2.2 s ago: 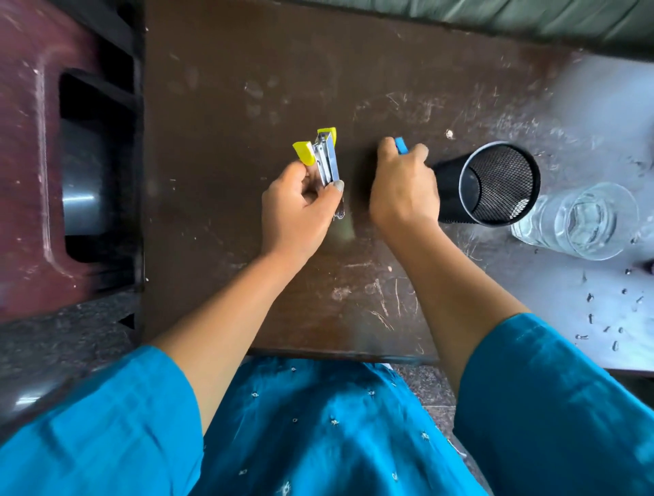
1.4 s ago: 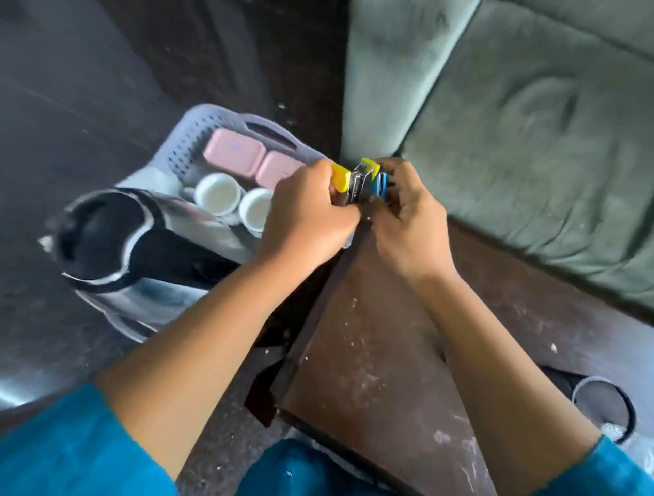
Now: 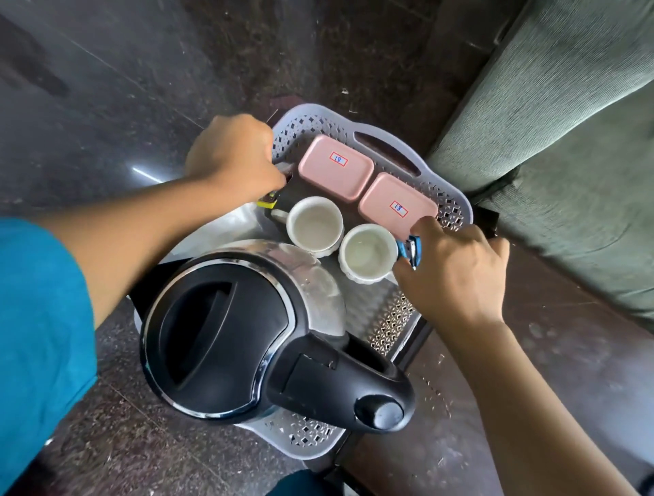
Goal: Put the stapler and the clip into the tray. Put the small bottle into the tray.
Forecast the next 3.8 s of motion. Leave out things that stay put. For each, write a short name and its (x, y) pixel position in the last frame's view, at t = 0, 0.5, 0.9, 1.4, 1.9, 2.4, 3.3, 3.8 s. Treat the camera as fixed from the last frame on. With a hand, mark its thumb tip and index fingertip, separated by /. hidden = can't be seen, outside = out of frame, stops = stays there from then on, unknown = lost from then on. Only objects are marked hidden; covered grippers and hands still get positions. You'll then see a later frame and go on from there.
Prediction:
yellow stapler: (274, 188) (300, 175) (295, 194) stops
blue clip: (410, 252) (407, 258) (407, 275) stops
small cream bottle: hidden hidden hidden hidden (594, 479) outside outside outside
left hand: (279, 178)/(266, 168) (273, 182)/(289, 183) (329, 176)/(340, 162) (605, 438)/(614, 378) outside/(602, 458) outside outside outside
right hand: (409, 262)/(426, 241) (429, 248)/(432, 239) (466, 258)/(444, 240) (606, 392)/(599, 374) outside outside outside outside

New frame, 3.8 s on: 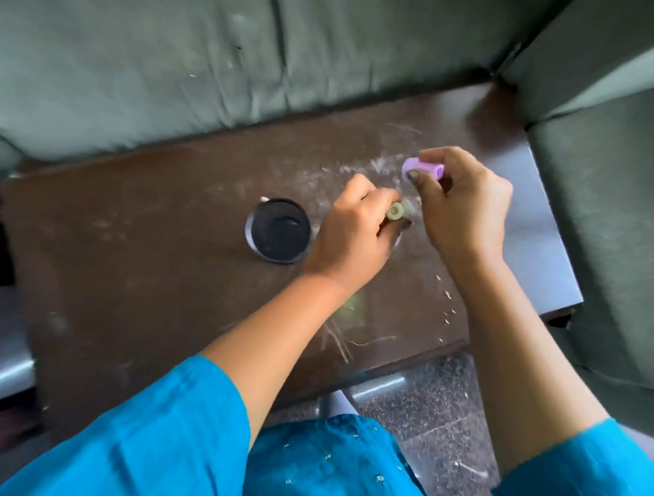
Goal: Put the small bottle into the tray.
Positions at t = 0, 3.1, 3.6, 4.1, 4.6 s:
small cream bottle: (394, 211) hidden outside stops
small purple bottle: (422, 170) outside stops
right hand: (417, 165)/(417, 156) outside outside (56, 269)/(60, 274) (96, 303)/(61, 254)

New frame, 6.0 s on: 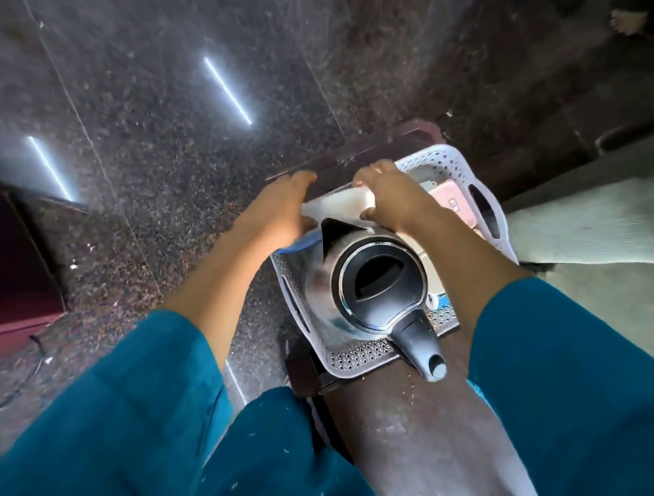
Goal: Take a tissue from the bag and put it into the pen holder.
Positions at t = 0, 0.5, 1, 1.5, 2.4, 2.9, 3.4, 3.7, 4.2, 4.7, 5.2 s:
clear zip bag with blue seal: (335, 208) (404, 168) outside outside outside outside outside outside outside outside outside
left hand: (311, 221)/(312, 174) (396, 131)/(393, 99) unknown
right hand: (364, 215)/(354, 183) (453, 165)/(456, 132) unknown

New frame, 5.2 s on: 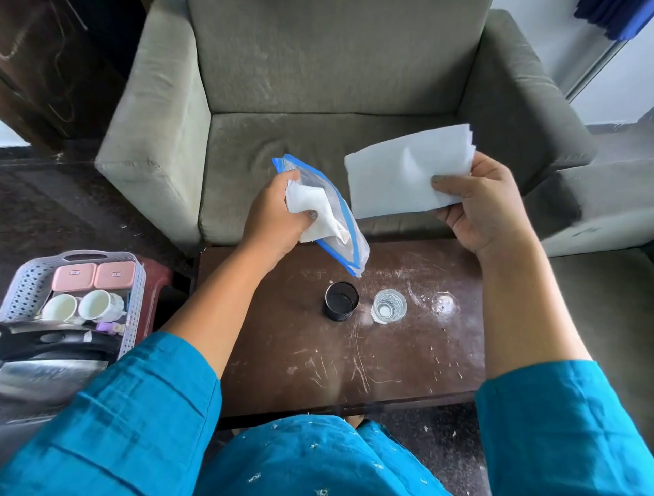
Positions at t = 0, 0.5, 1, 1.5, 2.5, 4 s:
clear zip bag with blue seal: (329, 217) (331, 228) (323, 228) (362, 205) (331, 268) (301, 317)
white folded tissue: (409, 171) (384, 172) (376, 178) (322, 169) (347, 212) (351, 298)
left hand: (314, 212)/(300, 174) (315, 209)/(312, 180) (321, 193)/(325, 178) (318, 179)/(325, 178) (337, 210)/(345, 206) (294, 315)/(290, 291)
right hand: (430, 184)/(431, 156) (394, 169)/(400, 134) (391, 171)/(385, 131) (326, 229)/(309, 218) (338, 248)/(333, 240) (363, 287)/(344, 281)

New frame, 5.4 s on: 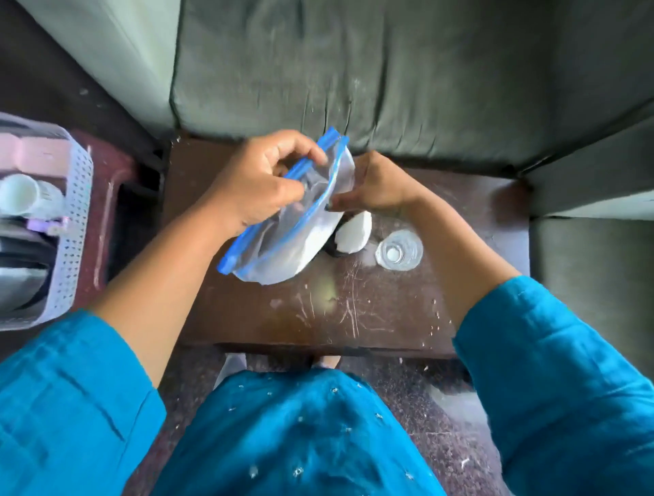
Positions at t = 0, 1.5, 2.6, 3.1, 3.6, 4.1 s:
clear zip bag with blue seal: (292, 220) hidden hidden hidden outside outside

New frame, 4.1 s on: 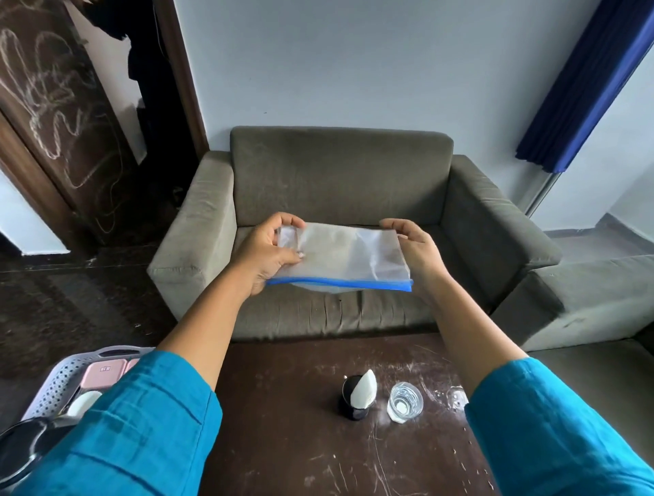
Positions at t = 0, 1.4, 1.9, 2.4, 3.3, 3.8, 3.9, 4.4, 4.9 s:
clear zip bag with blue seal: (342, 258) (120, 331) (84, 373) (48, 374) (58, 372) hidden hidden hidden hidden
white folded tissue: (364, 390) (364, 390) (364, 390) (364, 390) (364, 390) (364, 390) (364, 390) (364, 390) (369, 403)
black mesh pen holder: (355, 400) (355, 400) (355, 400) (355, 400) (355, 400) (355, 400) (355, 400) (355, 400) (358, 417)
left hand: (304, 257)/(306, 230) (56, 387)/(52, 370) outside/(1, 405) (40, 411)/(51, 383) (91, 391)/(93, 375) (275, 386)/(275, 366) (312, 394)/(308, 362) (362, 425)/(355, 371) (365, 430)/(360, 389)
right hand: (385, 238)/(379, 230) (146, 316)/(134, 305) (103, 358)/(99, 352) (56, 392)/(70, 381) (101, 383)/(97, 371) (271, 369)/(273, 356) (316, 369)/(318, 353) (398, 432)/(404, 378) (405, 412)/(385, 380)

